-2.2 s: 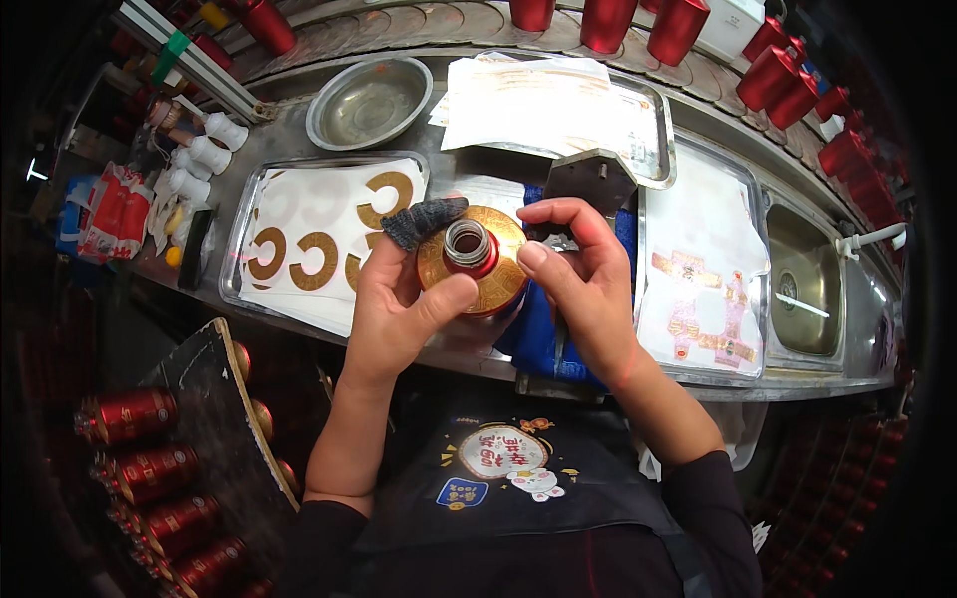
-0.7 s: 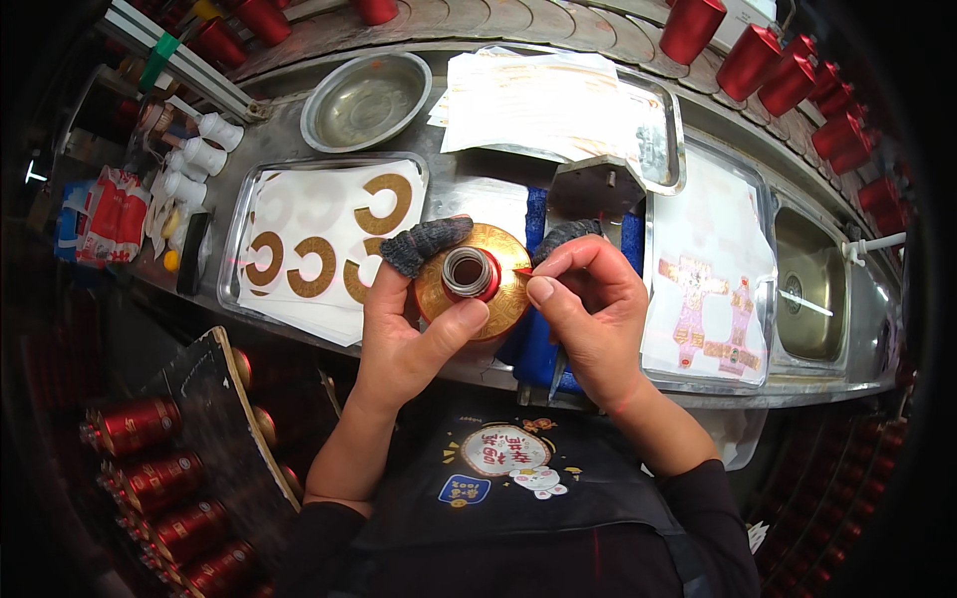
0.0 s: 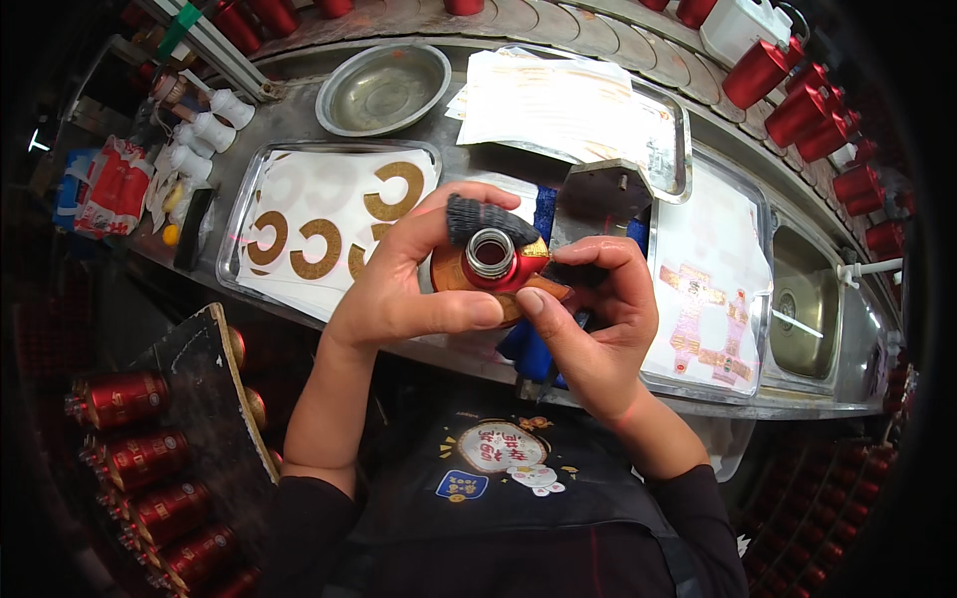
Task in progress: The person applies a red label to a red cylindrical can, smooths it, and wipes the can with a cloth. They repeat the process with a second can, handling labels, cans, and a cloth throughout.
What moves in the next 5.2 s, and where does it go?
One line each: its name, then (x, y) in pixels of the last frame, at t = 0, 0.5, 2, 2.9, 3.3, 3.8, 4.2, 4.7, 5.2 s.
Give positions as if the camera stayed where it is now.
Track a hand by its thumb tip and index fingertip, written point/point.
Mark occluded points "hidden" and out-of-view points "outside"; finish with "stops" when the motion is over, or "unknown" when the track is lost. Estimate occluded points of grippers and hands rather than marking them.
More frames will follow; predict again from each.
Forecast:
dark blue scraper card: (553, 368) (555, 366) (555, 361) (565, 364) (551, 357) (598, 261) (585, 235) (597, 244) (551, 307)
left hand: (496, 310)/(514, 213) (501, 304)/(497, 199) (500, 300)/(486, 215) (503, 307)/(481, 217) unknown
right hand: (518, 306)/(557, 259) (529, 282)/(561, 241) (516, 273)/(525, 233) (528, 283)/(520, 242) (513, 270)/(518, 241) (609, 221)/(590, 209) (567, 241)/(587, 211) (580, 235)/(595, 211) (552, 351)/(542, 329)

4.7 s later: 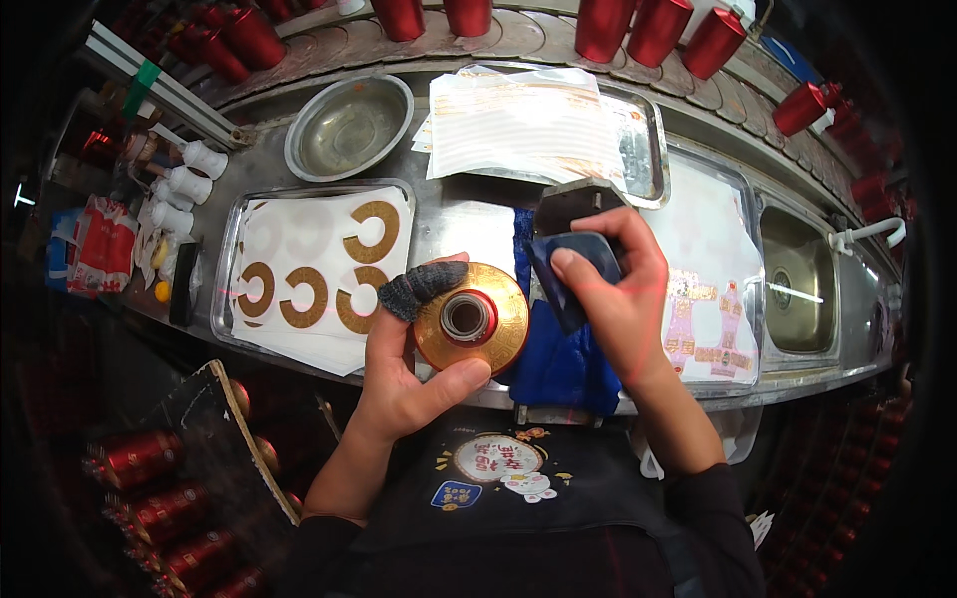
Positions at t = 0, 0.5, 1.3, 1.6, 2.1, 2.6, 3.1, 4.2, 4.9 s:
red bottle with gold shoulder: (471, 320) (484, 314) (512, 289) (513, 290) (515, 293) (514, 297) (505, 289) (474, 301) (483, 316)
dark blue scraper card: (574, 272) (532, 344) (494, 372) (506, 365) (524, 345) (525, 351) (522, 345) (553, 279) (565, 297)
left hand: (482, 371)/(450, 263) (506, 373)/(464, 265) (535, 336)/(471, 265) (548, 326)/(461, 272) (528, 345)/(480, 255) (537, 349)/(488, 266) (525, 349)/(455, 250) (505, 346)/(448, 267) (520, 379)/(455, 275)
right hand: (555, 265)/(569, 238) (539, 384)/(523, 370) (526, 381)/(502, 383) (523, 381)/(496, 385) (522, 366)/(526, 363) (534, 365)/(520, 362) (532, 363)/(519, 355) (530, 277)/(546, 246) (541, 291)/(556, 259)

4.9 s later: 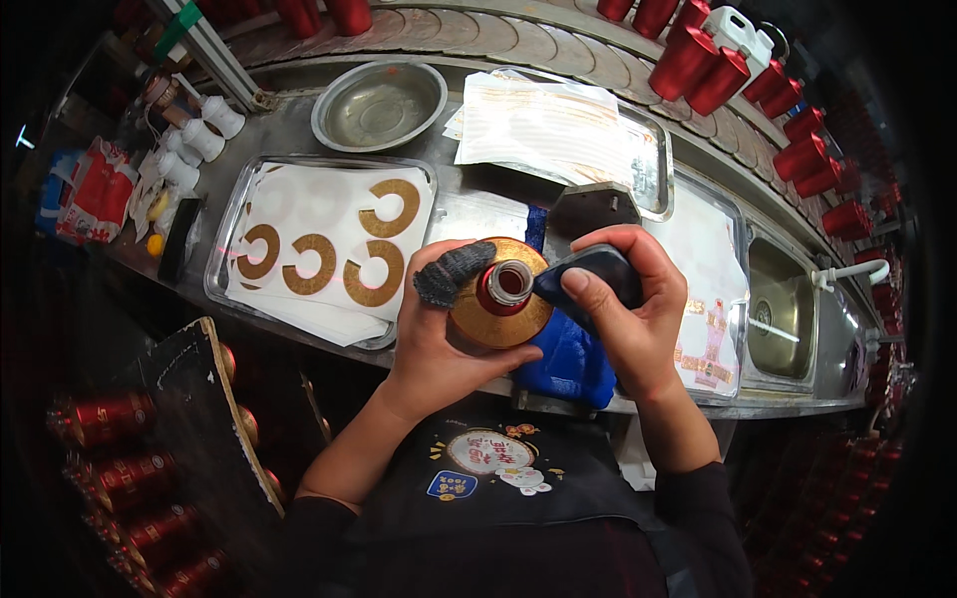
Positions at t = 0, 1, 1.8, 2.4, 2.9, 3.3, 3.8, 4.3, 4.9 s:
red bottle with gold shoulder: (498, 298) (497, 289) (510, 281) (594, 336) (594, 314) stops
dark blue scraper card: (588, 280) (554, 193) (525, 339) (638, 424) (617, 409) (610, 405) (652, 408) (648, 405) (721, 325)
left hand: (530, 360)/(484, 250) (525, 354)/(491, 233) (541, 315)/(481, 222) (635, 314)/(577, 244) (629, 299)/(556, 242) (609, 330)/(544, 264) (519, 184)/(480, 158) (463, 93)/(427, 74) (683, 129)/(683, 89)
right hand: (568, 271)/(582, 245) (533, 198)/(538, 178) (535, 358)/(512, 345) (595, 435)/(629, 342) (586, 402)/(622, 331) (582, 399)/(618, 333) (621, 398)/(640, 336) (622, 389)/(639, 341) (724, 269)/(741, 222)

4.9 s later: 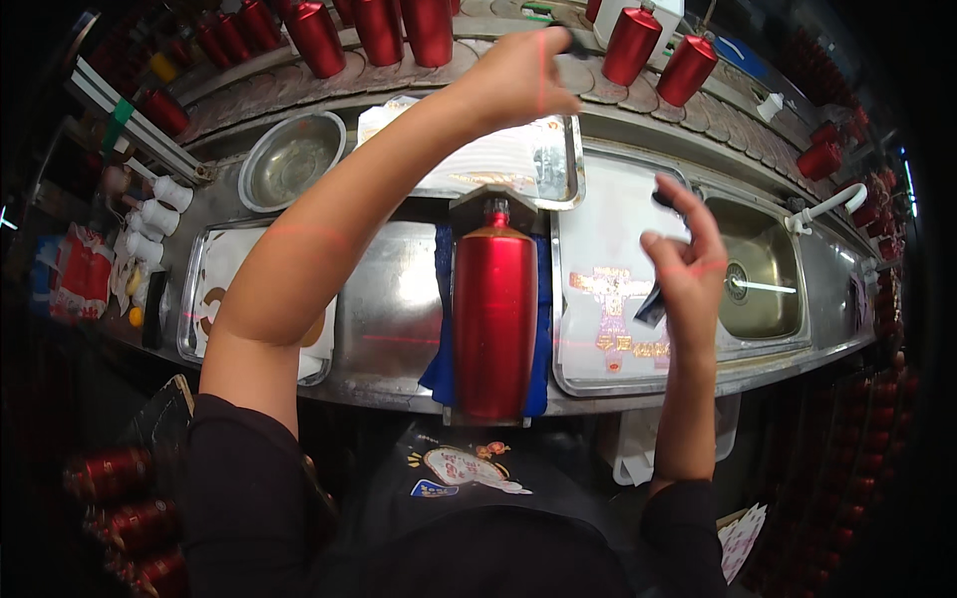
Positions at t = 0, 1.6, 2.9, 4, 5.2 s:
dark blue scraper card: (653, 305) (561, 461) (567, 465) (560, 459) (558, 445)
left hand: (568, 105)/(561, 63) (454, 379)/(427, 336) (479, 387)/(449, 320) (474, 417)/(460, 379) (497, 394)/(497, 359)
right hand: (644, 244)/(656, 186) (534, 404)/(543, 409) (545, 404)/(552, 409) (538, 397)/(546, 403) (527, 398)/(536, 397)

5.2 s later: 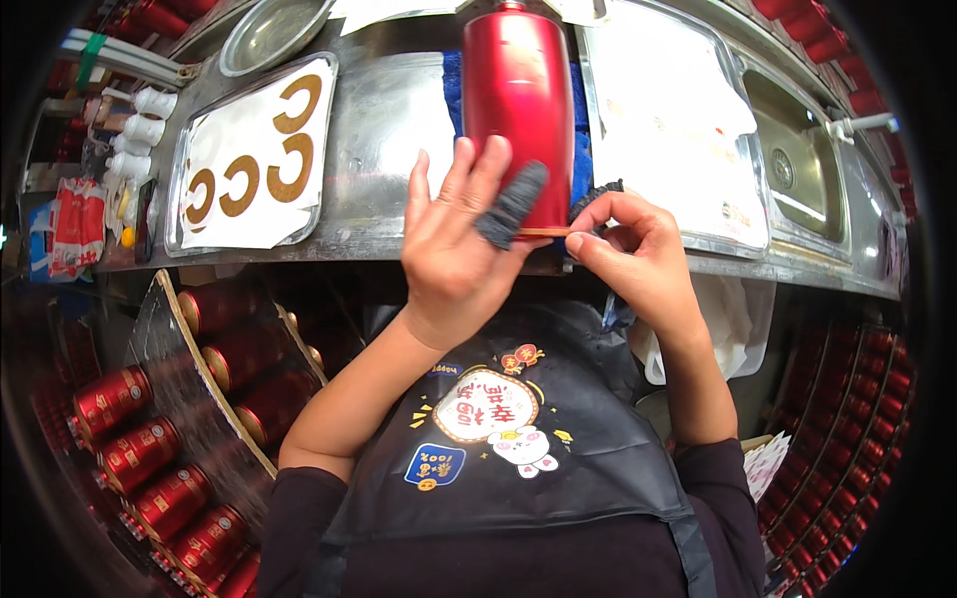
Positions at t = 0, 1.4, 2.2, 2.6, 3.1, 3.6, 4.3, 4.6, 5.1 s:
dark blue scraper card: (612, 308) (618, 309) (629, 301) (617, 308) (641, 309) (626, 300) (651, 316) (646, 308) (631, 308)
thin gold label strip: (543, 233) (529, 235) (555, 232) (523, 235) (544, 236) (557, 232) (542, 237) (543, 233) (525, 234)
left hand: (531, 236)/(529, 181) (514, 244)/(499, 184) (518, 250)/(539, 232) (505, 247)/(488, 192) (495, 266)/(496, 236) (529, 241)/(538, 204) (488, 266)/(486, 234) (499, 258)/(517, 233) (508, 249)/(483, 182)
right hand: (570, 242)/(581, 241) (572, 246)/(584, 247) (583, 234)/(596, 236) (573, 246)/(583, 241) (595, 244)/(606, 245) (581, 239)/(591, 240) (601, 247)/(612, 250) (597, 239)/(607, 243) (582, 243)/(590, 244)

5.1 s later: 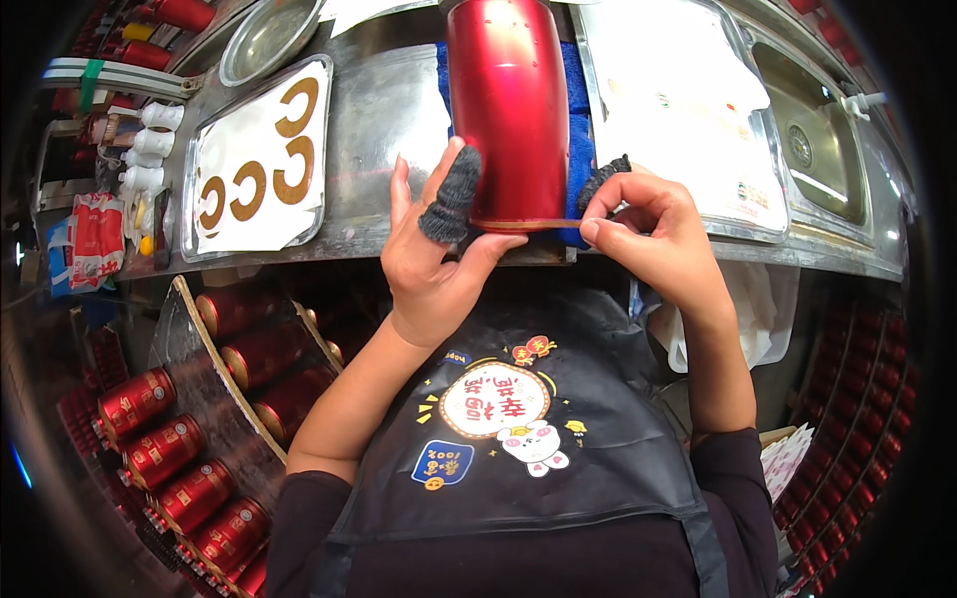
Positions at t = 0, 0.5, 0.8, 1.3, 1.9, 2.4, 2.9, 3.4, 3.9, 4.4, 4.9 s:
red bottle with gold shoulder: (510, 111) (506, 112) (505, 110) (503, 115) (503, 110) (499, 114) (497, 114) (495, 114) (494, 114) (490, 115) (486, 112)
dark blue scraper card: (641, 299) (647, 302) (640, 293) (639, 316) (630, 292) (615, 310) (617, 304) (602, 312) (540, 311) (549, 305) (535, 315)
thin gold label strip: (528, 224) (540, 226) (535, 222) (528, 230) (538, 222) (515, 229) (525, 226) (507, 228) (523, 227) (512, 228) (492, 227)
left hand: (513, 240)/(481, 174) (501, 255)/(490, 223) (530, 236)/(543, 199) (496, 258)/(469, 219) (505, 250)/(526, 220) (508, 246)/(473, 193) (492, 250)/(498, 221) (516, 227)/(473, 159) (494, 266)/(471, 225) (481, 264)/(464, 230) (481, 260)/(489, 224)
right hand: (588, 232)/(597, 233) (594, 230)/(604, 233) (583, 228)/(595, 231) (589, 239)/(601, 242) (576, 221)/(586, 228) (566, 232)/(578, 235) (565, 227)/(576, 230) (572, 236)/(574, 226) (508, 229)/(561, 192) (513, 229)/(557, 189) (526, 216)/(551, 187)

